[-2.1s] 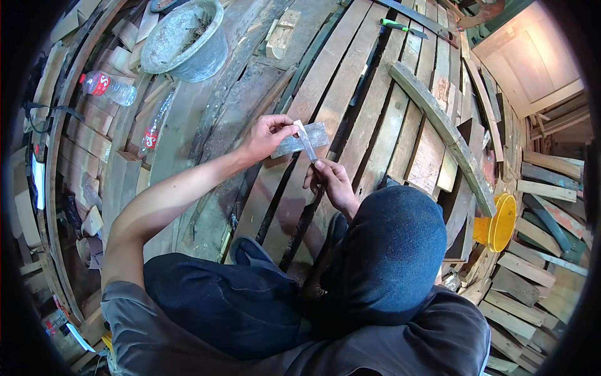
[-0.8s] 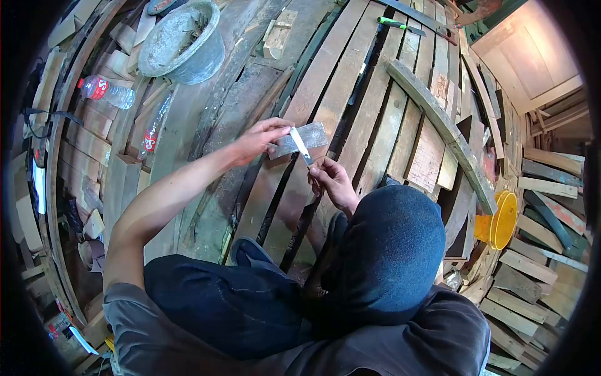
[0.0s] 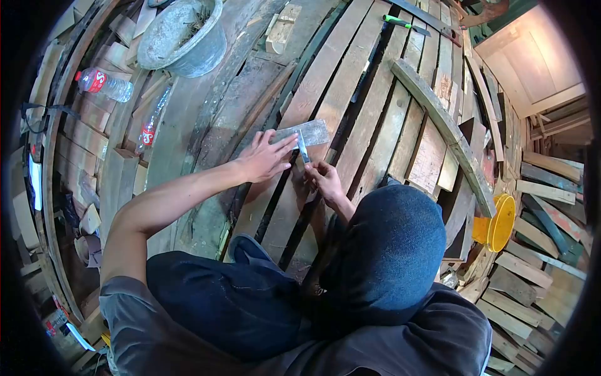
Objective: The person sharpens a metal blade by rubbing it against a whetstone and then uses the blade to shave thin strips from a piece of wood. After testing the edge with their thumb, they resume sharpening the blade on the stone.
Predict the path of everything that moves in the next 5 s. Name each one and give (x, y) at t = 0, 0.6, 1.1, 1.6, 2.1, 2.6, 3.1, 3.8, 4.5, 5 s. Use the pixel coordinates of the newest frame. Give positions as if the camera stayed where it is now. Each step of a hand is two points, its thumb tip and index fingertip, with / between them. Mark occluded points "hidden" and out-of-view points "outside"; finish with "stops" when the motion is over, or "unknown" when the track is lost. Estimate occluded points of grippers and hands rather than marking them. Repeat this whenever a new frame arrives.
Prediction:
left hand: (287, 165)/(297, 138) (303, 165)/(299, 135) (314, 163)/(297, 126) (318, 179)/(298, 138) (319, 161)/(294, 123) (316, 182)/(295, 137) (320, 169)/(293, 128) (319, 177)/(292, 130) (320, 183)/(295, 134) (319, 184)/(295, 136)
right hand: (307, 166)/(306, 170) (307, 164)/(302, 173) (308, 152)/(303, 163) (304, 167)/(300, 177) (307, 153)/(302, 165) (302, 165)/(297, 175) (305, 155)/(299, 166) (302, 156)/(297, 166) (303, 160)/(296, 172) (303, 164)/(297, 173)

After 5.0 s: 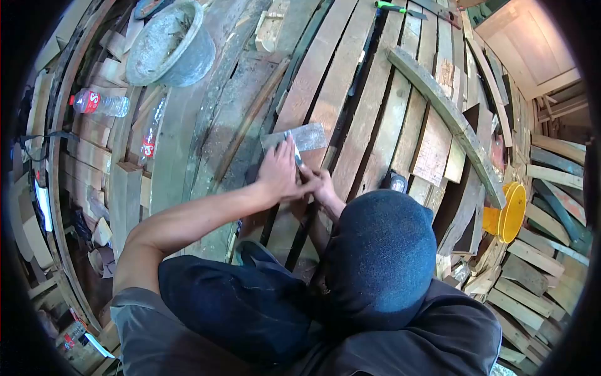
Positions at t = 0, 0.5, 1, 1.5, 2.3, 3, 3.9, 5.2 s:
narrow metal chisel blade: (295, 153) (295, 149) (301, 145) (330, 134) (337, 135) (343, 133) (303, 164) (302, 162)
left hand: (317, 186)/(289, 139) (319, 185)/(290, 136) (320, 175)/(294, 129) (288, 138)/(278, 122) (278, 145)/(266, 128) (264, 135)/(268, 106) (296, 183)/(295, 155) (321, 194)/(297, 155)
right hand: (301, 166)/(296, 175) (300, 165)/(293, 170) (308, 158)/(303, 170) (334, 153)/(325, 162) (341, 154)/(333, 163) (347, 151)/(339, 162) (311, 178)/(307, 188) (308, 177)/(302, 185)

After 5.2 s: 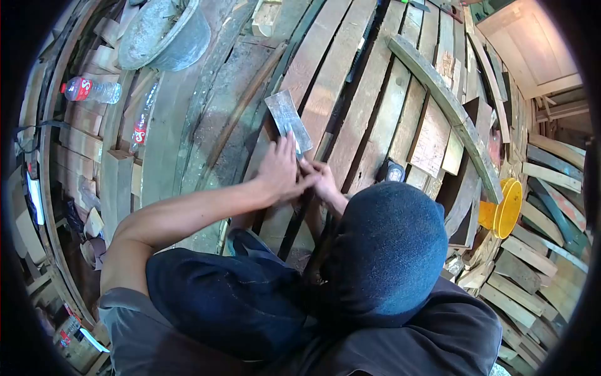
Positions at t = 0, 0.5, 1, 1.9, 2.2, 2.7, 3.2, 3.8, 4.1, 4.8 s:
narrow metal chisel blade: (297, 148) (299, 155) (298, 156) (297, 157) (295, 153) (300, 143) (302, 142) (326, 130) (308, 139) (297, 145)
left hand: (316, 181)/(292, 140) (313, 186)/(290, 142) (316, 184)/(293, 139) (317, 191)/(294, 142) (316, 189)/(292, 144) (314, 170)/(292, 134) (313, 161)/(294, 127) (294, 140)/(293, 116) (286, 146)/(286, 115) (291, 168)/(292, 137)
right hand: (303, 163)/(297, 172) (305, 164)/(302, 175) (302, 167)/(298, 178) (300, 168)/(294, 177) (299, 167)/(294, 175) (309, 154)/(306, 164) (309, 156)/(305, 167) (331, 149)/(324, 160) (317, 158)/(313, 168) (302, 160)/(298, 170)

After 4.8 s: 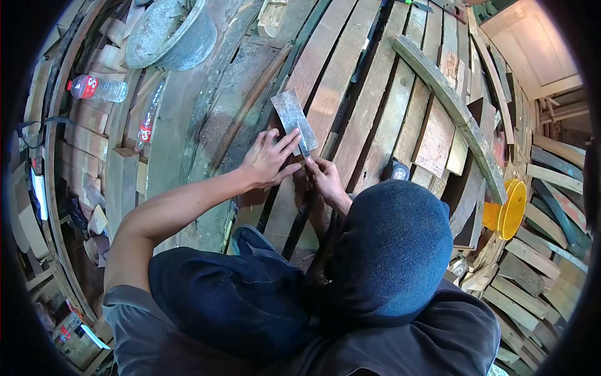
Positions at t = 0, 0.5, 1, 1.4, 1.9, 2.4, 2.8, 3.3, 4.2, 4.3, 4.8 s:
narrow metal chisel blade: (302, 144) (305, 141) (317, 134) (329, 128) (332, 126) (310, 138) (304, 146) (304, 142) stops
left hand: (296, 166)/(297, 135) (288, 155)/(288, 125) (301, 145)/(305, 121) (295, 129)/(296, 105) (294, 122)/(298, 101) (277, 111)/(274, 101) (285, 164)/(300, 142) (295, 149)/(297, 128) (292, 131)/(289, 111) (294, 146)/(296, 122) (307, 161)/(297, 131)
right hand: (307, 158)/(304, 169) (313, 158)/(309, 171) (325, 152)/(318, 164) (332, 148)/(326, 158) (337, 144)/(330, 156) (318, 155)/(316, 167) (310, 161)/(308, 172) (311, 155)/(309, 166) (313, 158)/(309, 169) (312, 158)/(309, 169) (310, 156)/(305, 165)

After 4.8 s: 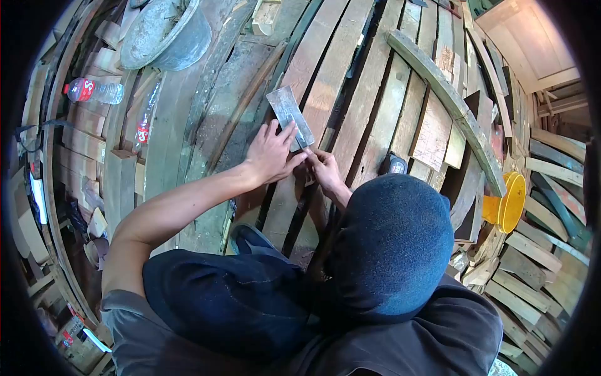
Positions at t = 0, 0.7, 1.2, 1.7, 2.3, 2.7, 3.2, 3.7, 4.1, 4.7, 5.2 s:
narrow metal chisel blade: (300, 136) (298, 149) (321, 119) (319, 108) (321, 109) (329, 102) (328, 113) (328, 118) (331, 114) (301, 124) (300, 129)
left hand: (303, 156)/(293, 127) (313, 182)/(294, 138) (291, 143)/(270, 116) (309, 143)/(274, 120) (306, 136)/(275, 119) (312, 136)/(278, 120) (281, 145)/(290, 101) (281, 149)/(298, 128) (283, 150)/(294, 127) (285, 151)/(294, 122) (295, 148)/(297, 121)
right hand: (306, 152)/(302, 161) (305, 163)/(300, 175) (332, 136)/(330, 149) (331, 135)/(338, 143) (334, 140)/(341, 145) (340, 135)/(346, 140) (336, 137)/(335, 149) (332, 139)/(326, 148) (335, 134)/(328, 143) (311, 142)/(308, 153) (308, 142)/(306, 153)

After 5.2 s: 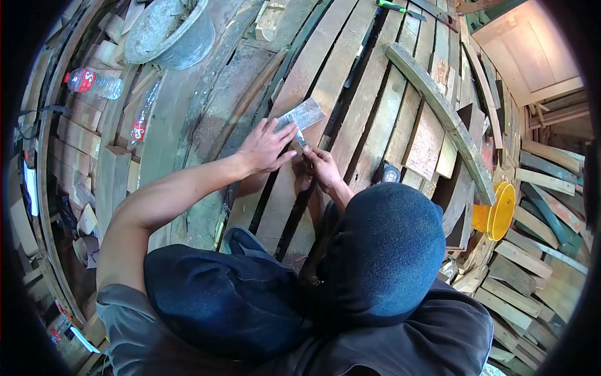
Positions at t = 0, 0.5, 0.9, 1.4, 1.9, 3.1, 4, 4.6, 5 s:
left hand: (293, 153)/(297, 127) (298, 152)/(295, 120) (303, 158)/(297, 124) (301, 161)/(292, 127) (302, 160)/(296, 126) (309, 167)/(294, 124) (318, 162)/(293, 121) stops
right hand: (306, 147)/(303, 158) (306, 143)/(303, 152) (307, 146)/(301, 154) (305, 151)/(300, 159) (303, 150)/(298, 159) (300, 152)/(294, 162) (300, 146)/(292, 156) stops

